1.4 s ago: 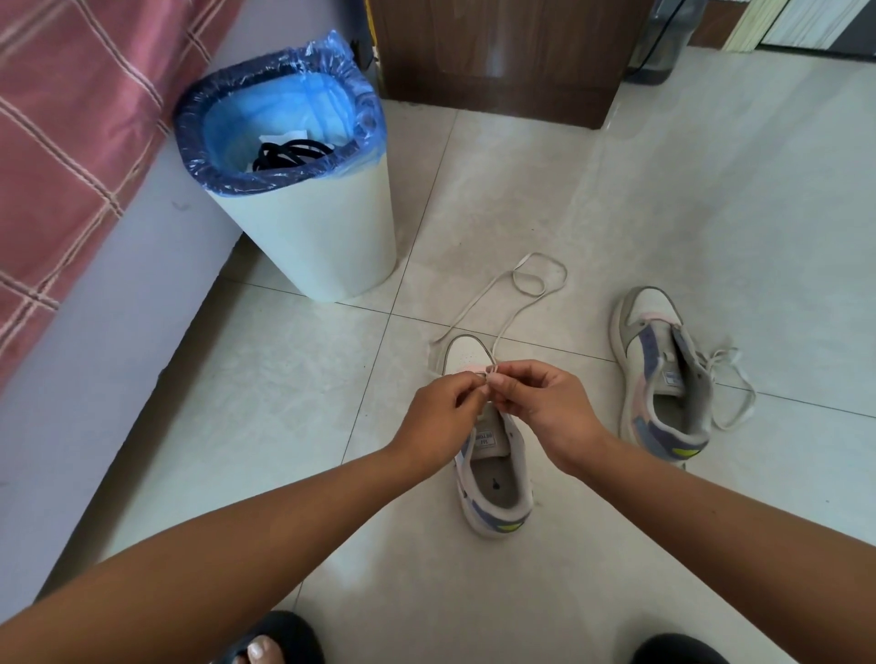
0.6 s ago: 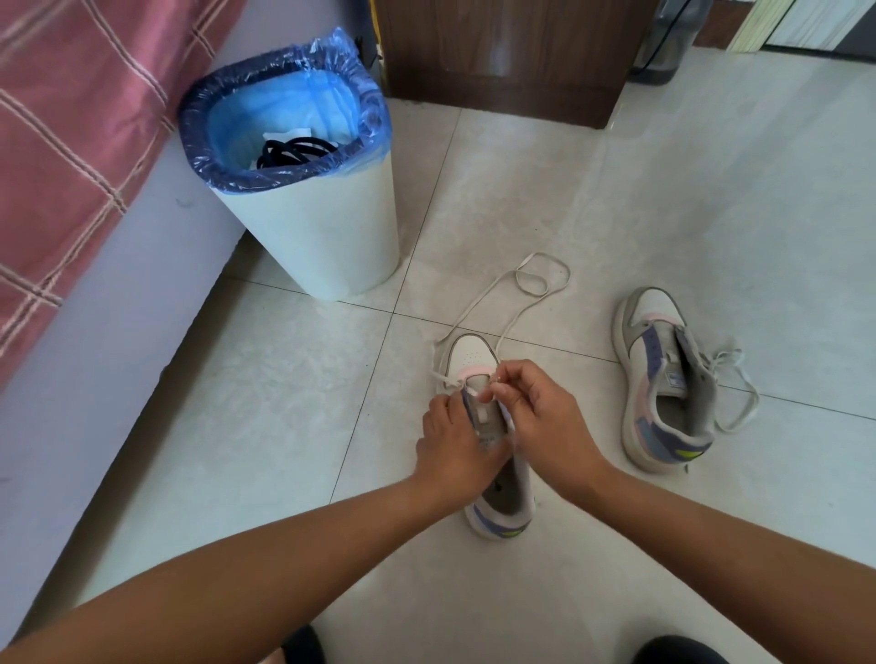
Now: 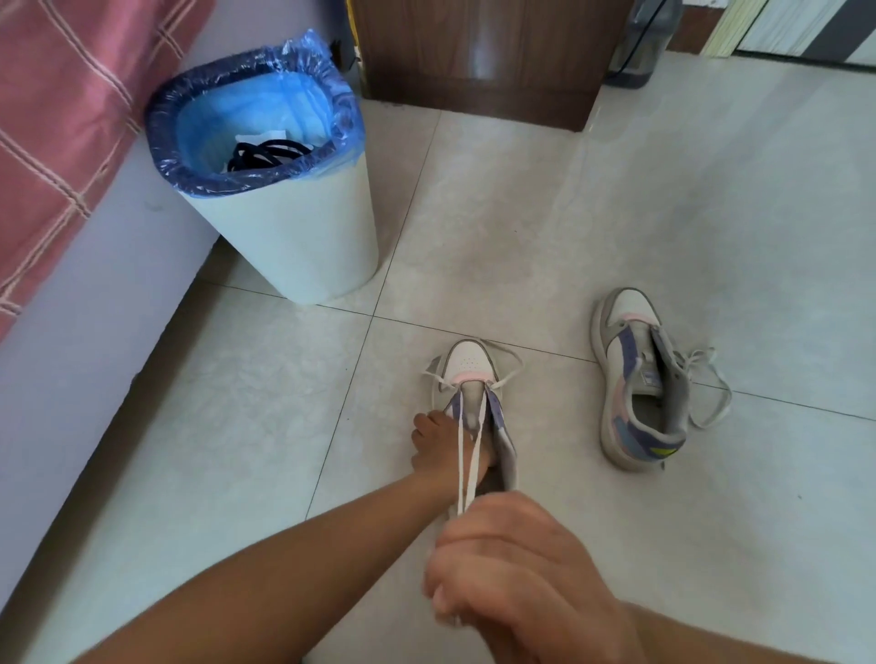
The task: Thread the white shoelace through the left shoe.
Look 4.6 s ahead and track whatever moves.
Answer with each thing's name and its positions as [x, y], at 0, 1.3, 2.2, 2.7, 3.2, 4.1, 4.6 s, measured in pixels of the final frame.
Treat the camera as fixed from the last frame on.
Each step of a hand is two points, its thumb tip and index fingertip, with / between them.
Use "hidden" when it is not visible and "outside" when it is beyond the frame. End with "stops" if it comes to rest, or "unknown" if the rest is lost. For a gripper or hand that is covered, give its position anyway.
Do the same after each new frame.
white shoelace: [475, 424] [484, 410] [487, 394] [493, 404] [498, 404] [467, 438] [463, 418]
white and purple sneaker: [479, 431] [480, 435] [480, 435] [480, 437] [472, 406] [459, 381] [455, 388]
left hand: [450, 429]/[428, 418] [438, 351]/[440, 358] [477, 294]/[478, 288] [487, 462]/[461, 407] [474, 410]/[455, 380] [465, 425]/[472, 417] [466, 443]/[470, 442]
right hand: [466, 524]/[435, 561] [489, 426]/[474, 441] [496, 445]/[479, 459] [487, 429]/[473, 448] [499, 447]/[492, 492] [491, 386]/[502, 406] [471, 327]/[469, 331]

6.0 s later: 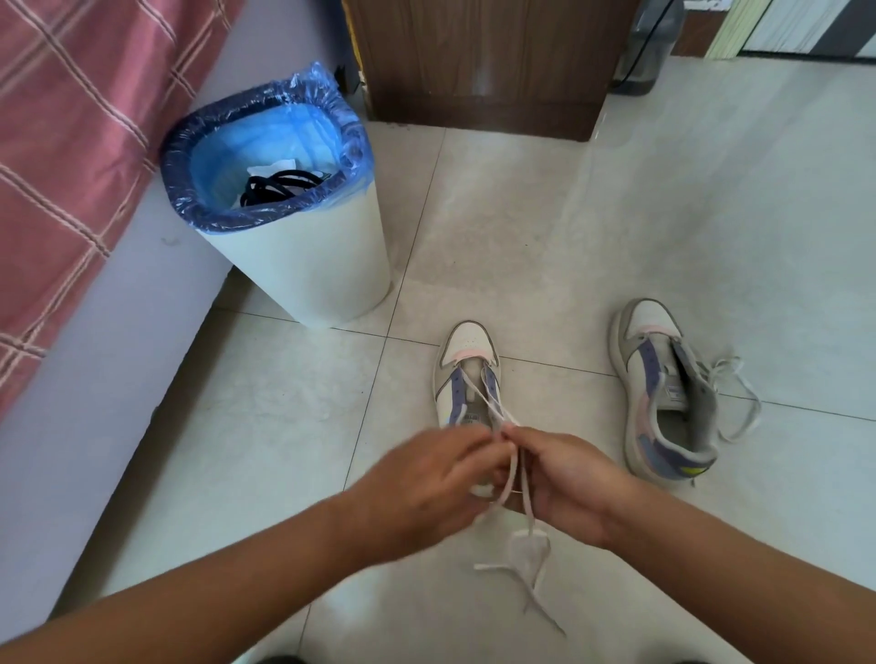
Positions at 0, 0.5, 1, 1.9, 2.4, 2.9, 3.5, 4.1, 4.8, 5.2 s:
white shoelace: [509, 445] [484, 442] [493, 444] [479, 374] [471, 372] [481, 372] [486, 379] [487, 376] [412, 327] [501, 326]
white and purple sneaker: [471, 408] [473, 409] [476, 409] [474, 419] [474, 419] [474, 424] stops
right hand: [498, 422]/[482, 444] [480, 463]/[461, 506] [497, 481]/[470, 502] [633, 402]/[619, 405] [504, 363]/[512, 363] [480, 380]/[514, 394] [507, 383]/[523, 396] [627, 292]/[628, 319] outside outside

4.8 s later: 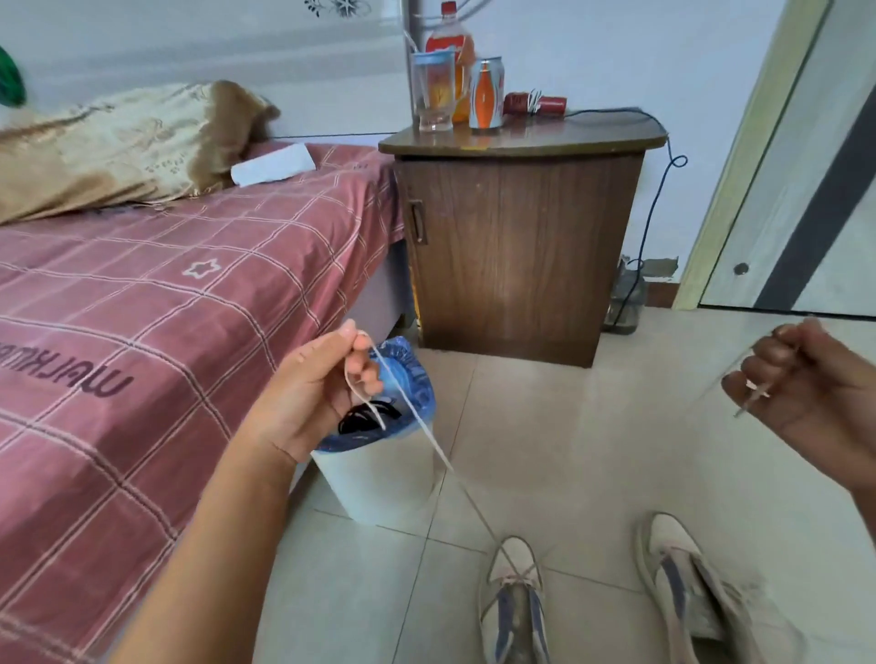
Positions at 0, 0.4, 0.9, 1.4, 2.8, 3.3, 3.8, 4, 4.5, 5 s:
white shoelace: [493, 537] [550, 546] [526, 585] [532, 579] [520, 577] [517, 578] [517, 579] [518, 579] [508, 580] [505, 580]
white and purple sneaker: [515, 616] [515, 616] [515, 616] [515, 616] [515, 616] [515, 616] [530, 627] [530, 629] [528, 642] [524, 642]
left hand: [355, 319]/[371, 343] [327, 266]/[355, 275] [476, 559]/[475, 561] [517, 563]/[514, 563] [486, 581]/[485, 583] [499, 578]/[492, 577] [501, 587]/[494, 586] [501, 588]/[497, 585] [519, 615]/[508, 606] [506, 597]/[508, 601]
right hand: [783, 325]/[734, 333] [834, 284]/[826, 293] [591, 575]/[593, 567] [552, 583]/[554, 572] [549, 587]/[555, 576] [537, 586]/[540, 586] [534, 590]/[541, 612] [535, 593]/[541, 583] [528, 597]/[522, 582] [528, 626]/[527, 613]

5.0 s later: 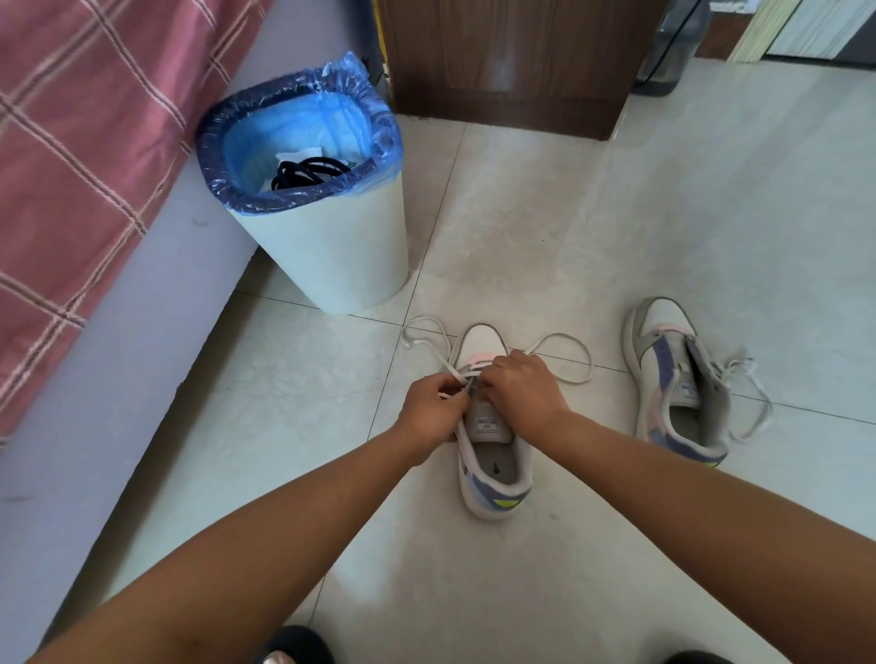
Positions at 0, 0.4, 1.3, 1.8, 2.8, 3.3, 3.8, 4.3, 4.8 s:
white shoelace: [472, 368] [469, 369] [490, 377] [487, 380] [496, 398] [480, 429] [467, 457] [473, 440] [475, 442]
white and purple sneaker: [489, 422] [486, 423] [482, 408] [482, 408] [487, 407] [479, 402] [470, 398] [472, 411] [473, 412]
left hand: [472, 384]/[474, 387] [475, 423]/[459, 409] [480, 399]/[504, 433] [497, 401]/[501, 428] [463, 419]/[461, 429] unknown
right hand: [493, 406]/[493, 396] [486, 434]/[490, 396] [489, 443]/[485, 438] [485, 451]/[476, 440] [486, 437]/[467, 463] unknown

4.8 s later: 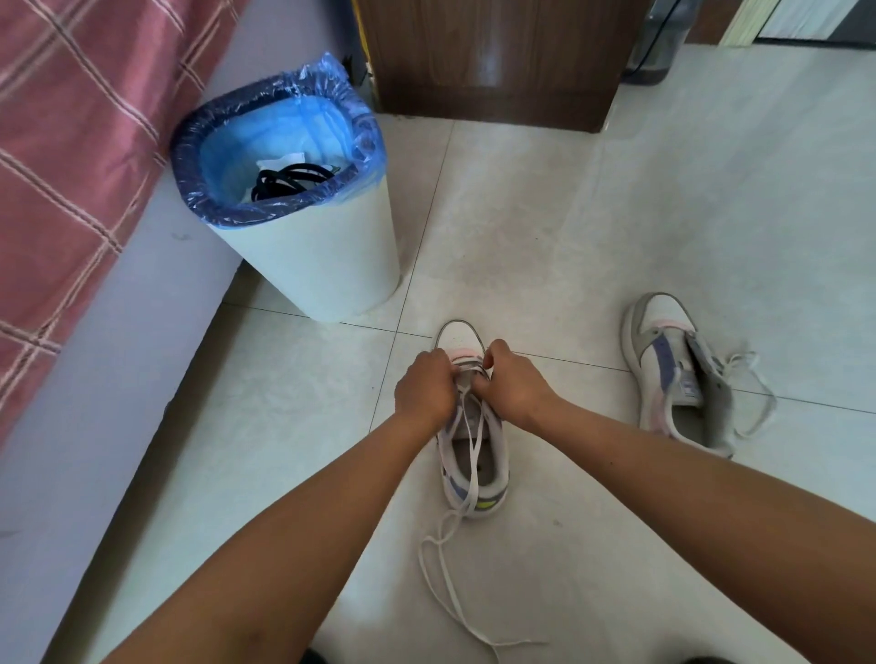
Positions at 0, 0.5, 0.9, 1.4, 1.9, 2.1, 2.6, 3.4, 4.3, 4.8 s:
left hand: [448, 367]/[448, 371] [447, 364]/[449, 381] [440, 381]/[433, 394] [458, 442]/[443, 427] [446, 447]/[425, 410] [450, 449]/[424, 421] [466, 414]/[442, 391] [462, 366]/[452, 369] [458, 364]/[449, 364] [456, 363]/[446, 363]
right hand: [473, 375]/[485, 367] [476, 373]/[483, 365] [488, 385]/[499, 412] [468, 450]/[486, 473] [463, 473]/[467, 491] [470, 465]/[474, 484] [498, 388]/[505, 399] [480, 363]/[478, 373] [478, 365]/[482, 366] [486, 363]/[487, 369]

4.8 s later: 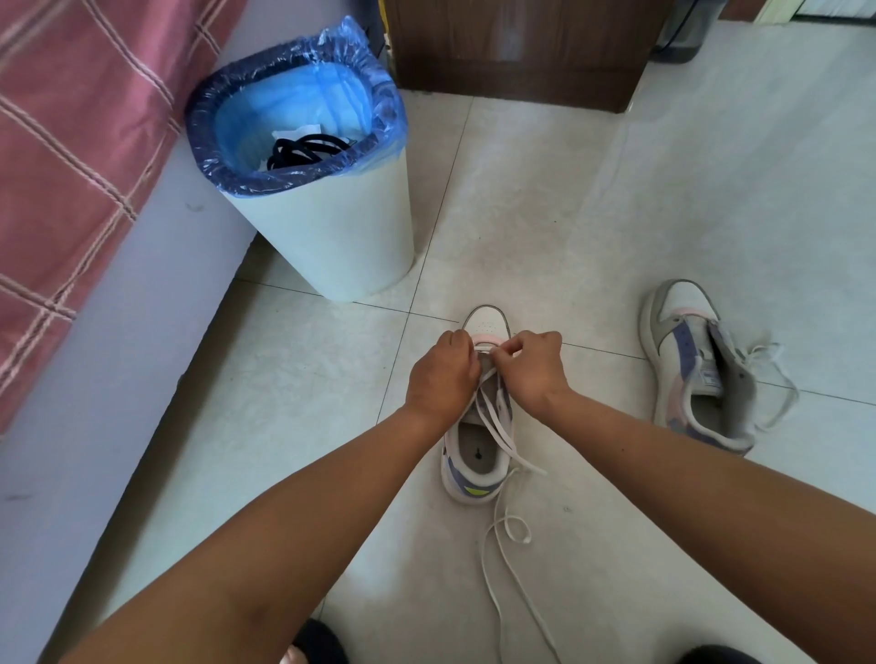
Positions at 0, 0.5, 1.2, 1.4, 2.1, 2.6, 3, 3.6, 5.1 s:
white shoelace: [497, 433] [498, 433] [496, 432] [495, 433] [487, 425] [491, 437] [477, 427] [484, 377] [483, 372]
left hand: [470, 345]/[460, 345] [472, 349]/[464, 349] [466, 366]/[462, 371] [465, 382]/[457, 368] [521, 425]/[468, 370] [456, 408]/[461, 408] [481, 432]/[476, 452] [429, 374]/[405, 395] [465, 375]/[449, 384]
right hand: [500, 346]/[501, 352] [501, 349]/[501, 372] [508, 362]/[507, 367] [517, 362]/[521, 372] [477, 443]/[480, 463] [487, 462]/[491, 457] [521, 427]/[509, 444] [537, 392]/[524, 410] [497, 376]/[513, 386]

